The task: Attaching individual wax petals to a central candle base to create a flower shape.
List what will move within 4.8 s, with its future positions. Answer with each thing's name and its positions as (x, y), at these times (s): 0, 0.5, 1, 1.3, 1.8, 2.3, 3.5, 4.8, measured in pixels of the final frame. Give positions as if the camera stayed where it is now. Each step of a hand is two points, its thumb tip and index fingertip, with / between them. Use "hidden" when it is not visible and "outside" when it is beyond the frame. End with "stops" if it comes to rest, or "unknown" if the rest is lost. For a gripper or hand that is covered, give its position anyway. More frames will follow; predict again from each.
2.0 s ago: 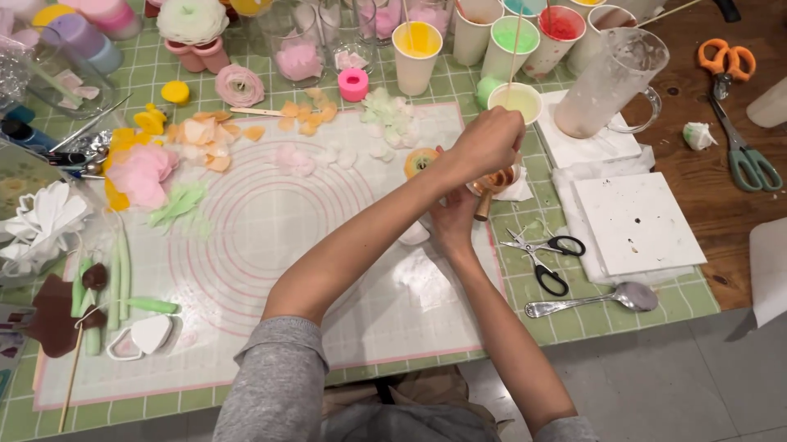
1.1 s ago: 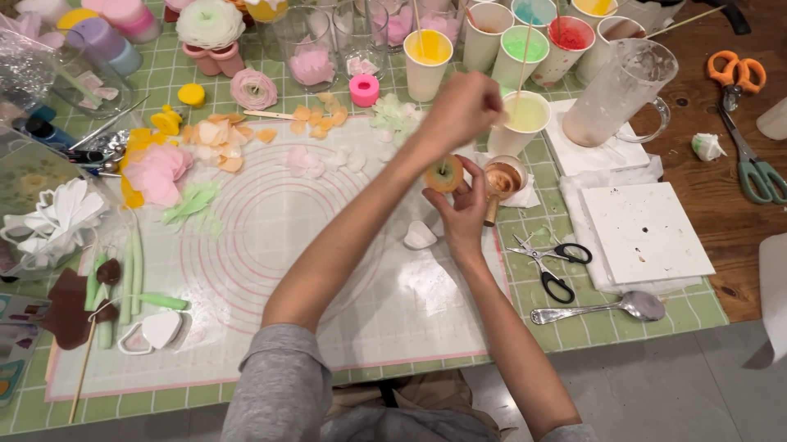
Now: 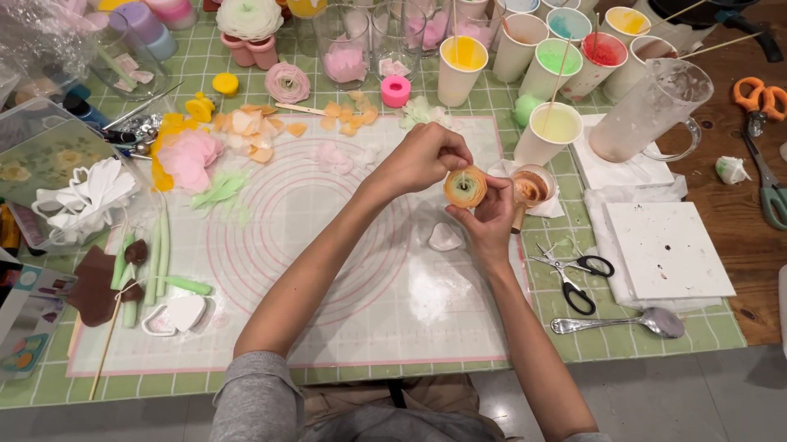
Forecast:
orange wax flower candle: (465, 188) (471, 187) (477, 186) (475, 186) (475, 186) (475, 186) (472, 186) (484, 181)
left hand: (460, 165)/(465, 161) (465, 225)/(481, 156) (473, 215)/(476, 156) (470, 213)/(482, 159) (470, 212)/(478, 163) (469, 211)/(477, 162) (467, 209)/(474, 164) (473, 203)/(476, 156)
right hand: (447, 206)/(478, 179) (457, 204)/(494, 161) (464, 204)/(487, 172) (463, 205)/(486, 174) (458, 203)/(494, 158) (458, 203)/(475, 171) (456, 202)/(469, 172) (470, 197)/(498, 167)

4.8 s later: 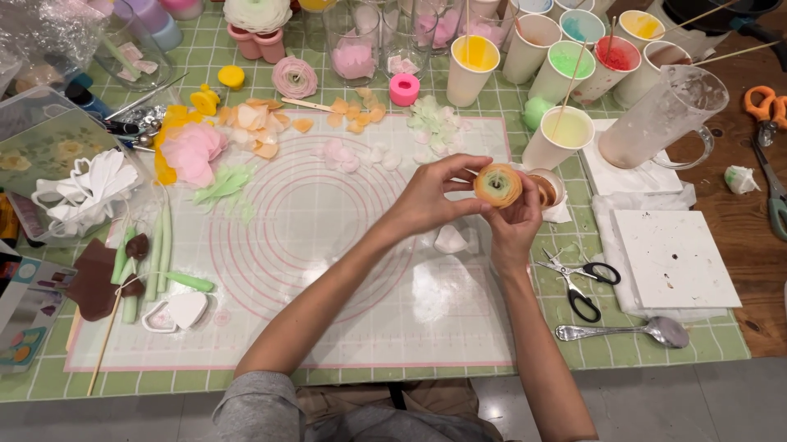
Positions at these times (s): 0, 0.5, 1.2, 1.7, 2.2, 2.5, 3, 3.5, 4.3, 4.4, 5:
orange wax flower candle: (497, 185) (505, 183) (494, 183) (475, 178) (478, 174) (495, 180) (496, 188) (492, 189) (497, 190) (497, 190) (478, 183)
orange wax petal: hidden (381, 112) (449, 78) (477, 93) (507, 109) (527, 119) (498, 168) (494, 170) hidden hidden hidden
left hand: (485, 207)/(491, 160) (373, 109)/(378, 103) (446, 72)/(441, 65) (556, 161)/(561, 163) (550, 165)/(554, 165) (524, 108)/(525, 100) (488, 160)/(492, 157) (485, 166)/(490, 163) (497, 221)/(505, 167) (497, 221)/(505, 167) (478, 212)/(487, 160)
right hand: (482, 201)/(511, 172) (486, 202)/(512, 167) (472, 202)/(504, 165) (468, 201)/(486, 177) (466, 198)/(477, 184) (474, 196)/(500, 165) (471, 206)/(505, 180) (470, 207)/(503, 185) (480, 206)/(510, 186) (479, 206)/(509, 186) (488, 215)/(479, 174)

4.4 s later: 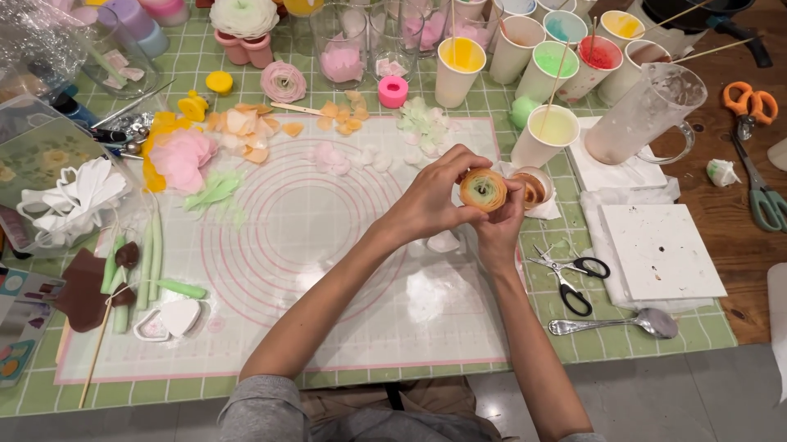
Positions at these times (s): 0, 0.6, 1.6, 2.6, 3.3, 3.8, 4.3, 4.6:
orange wax flower candle: (482, 190) (463, 183) (471, 181) (477, 179) stops
left hand: (482, 220)/(488, 167) (463, 212)/(471, 161) (474, 214)/(475, 160) (480, 210)/(480, 153) (481, 211)/(479, 157) (483, 211)/(477, 156) (486, 213)/(480, 161) (484, 209)/(479, 152)
right hand: (465, 206)/(494, 185) (474, 214)/(464, 175) (484, 200)/(478, 181) (483, 198)/(483, 171) (481, 204)/(490, 170) (491, 200)/(492, 172) stops

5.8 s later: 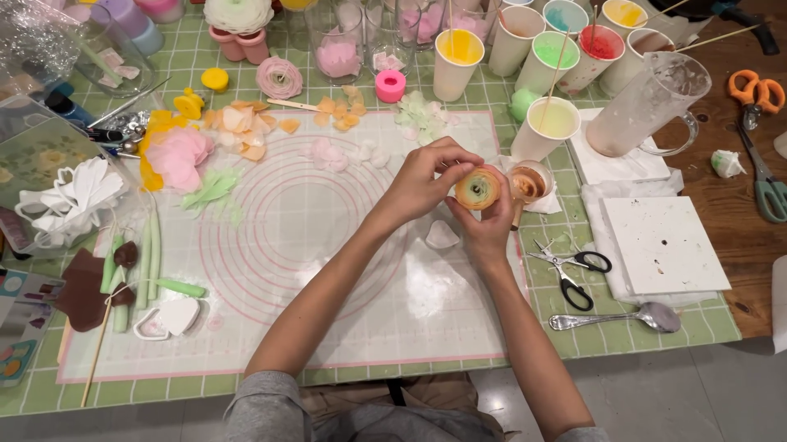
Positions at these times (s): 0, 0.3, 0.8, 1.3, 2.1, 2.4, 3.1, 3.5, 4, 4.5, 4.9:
orange wax flower candle: (477, 189) (475, 189) (477, 191) (466, 187) (483, 176) (472, 179) (478, 178) (485, 184) (464, 167) (480, 173) (485, 181)
orange wax petal: hidden hidden hidden hidden hidden hidden (432, 82) (460, 95) (499, 113) (540, 133) (471, 148)
left hand: (470, 168)/(479, 162) (468, 170)/(475, 165) (460, 218)/(483, 157) (456, 219)/(481, 162) (324, 86)/(337, 78) (350, 83)/(348, 81) (422, 76)/(436, 68) (534, 152)/(541, 153) (536, 168)/(543, 161) (545, 122)/(549, 114) (470, 140)/(470, 134)
right hand: (447, 201)/(479, 165) (447, 203)/(477, 166) (455, 210)/(487, 169) (454, 210)/(476, 163) (460, 192)/(488, 158) (448, 199)/(468, 160) (449, 194)/(479, 155) (472, 181)/(471, 169) (457, 184)/(456, 168) (459, 186)/(483, 162) (456, 197)/(496, 168)

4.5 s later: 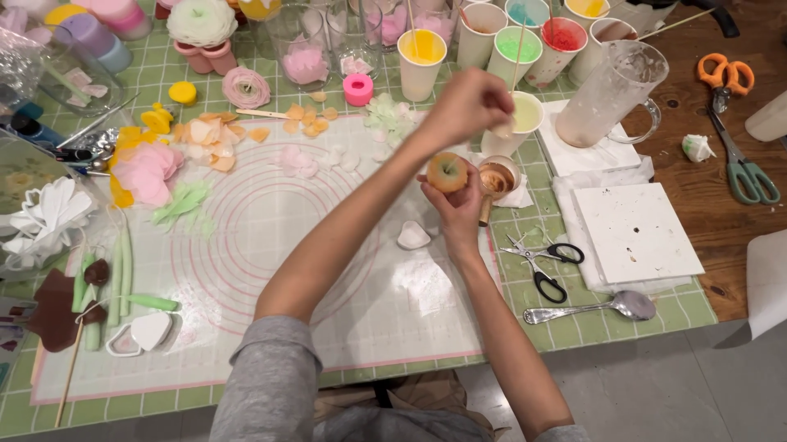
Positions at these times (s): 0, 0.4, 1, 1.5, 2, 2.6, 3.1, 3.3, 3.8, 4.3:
orange wax flower candle: (446, 172) (448, 180) (442, 186) (439, 186) (441, 183) (430, 173) (431, 173) (433, 173) (438, 172) (447, 175)
orange wax petal: (502, 129) (431, 147) (439, 166) (434, 165) hidden hidden hidden hidden hidden hidden
left hand: (505, 117)/(508, 110) (429, 140)/(428, 134) (432, 161)/(435, 158) (427, 161)/(430, 157) (436, 217)/(446, 131) (426, 211)/(436, 117) (428, 211)/(439, 119) (428, 209)/(437, 117) (432, 207)/(434, 121) (439, 210)/(440, 125)
right hand: (426, 186)/(448, 161) (422, 197)/(458, 166) (415, 202)/(451, 173) (414, 204)/(450, 175) (422, 202)/(456, 173) (442, 196)/(435, 161) (442, 194)/(439, 155) (445, 193)/(441, 161) (448, 196)/(453, 159) (457, 196)/(452, 164)

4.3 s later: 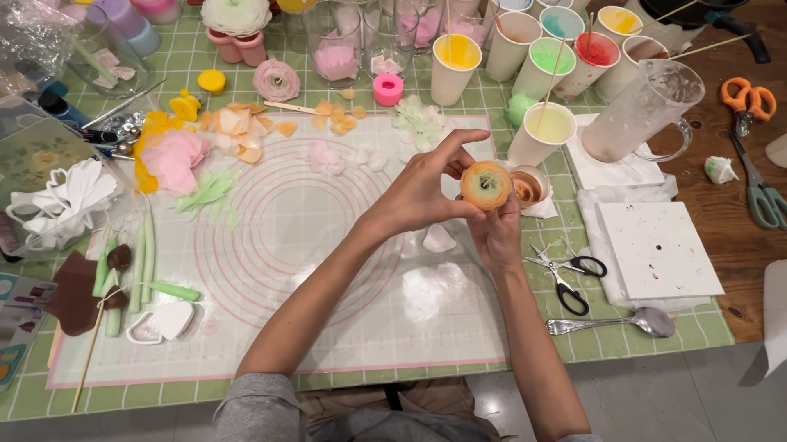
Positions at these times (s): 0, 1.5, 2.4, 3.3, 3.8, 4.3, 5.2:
orange wax flower candle: (486, 184) (494, 177) (491, 179) (482, 177) (469, 181) (463, 187) (464, 165)
orange wax petal: hidden hidden hidden (329, 106) (333, 103) (533, 152) (544, 178)
left hand: (479, 218)/(488, 134) (491, 207)/(487, 137) (458, 181)/(456, 130) (328, 110)/(321, 108) (327, 100)/(330, 96) (529, 142)/(532, 137) (535, 160)/(540, 159)
right hand: (493, 205)/(486, 173) (483, 196)/(495, 166) (466, 193)/(487, 167) (487, 188)/(471, 171) (453, 204)/(462, 170) (447, 203)/(464, 178) (460, 196)/(469, 180)

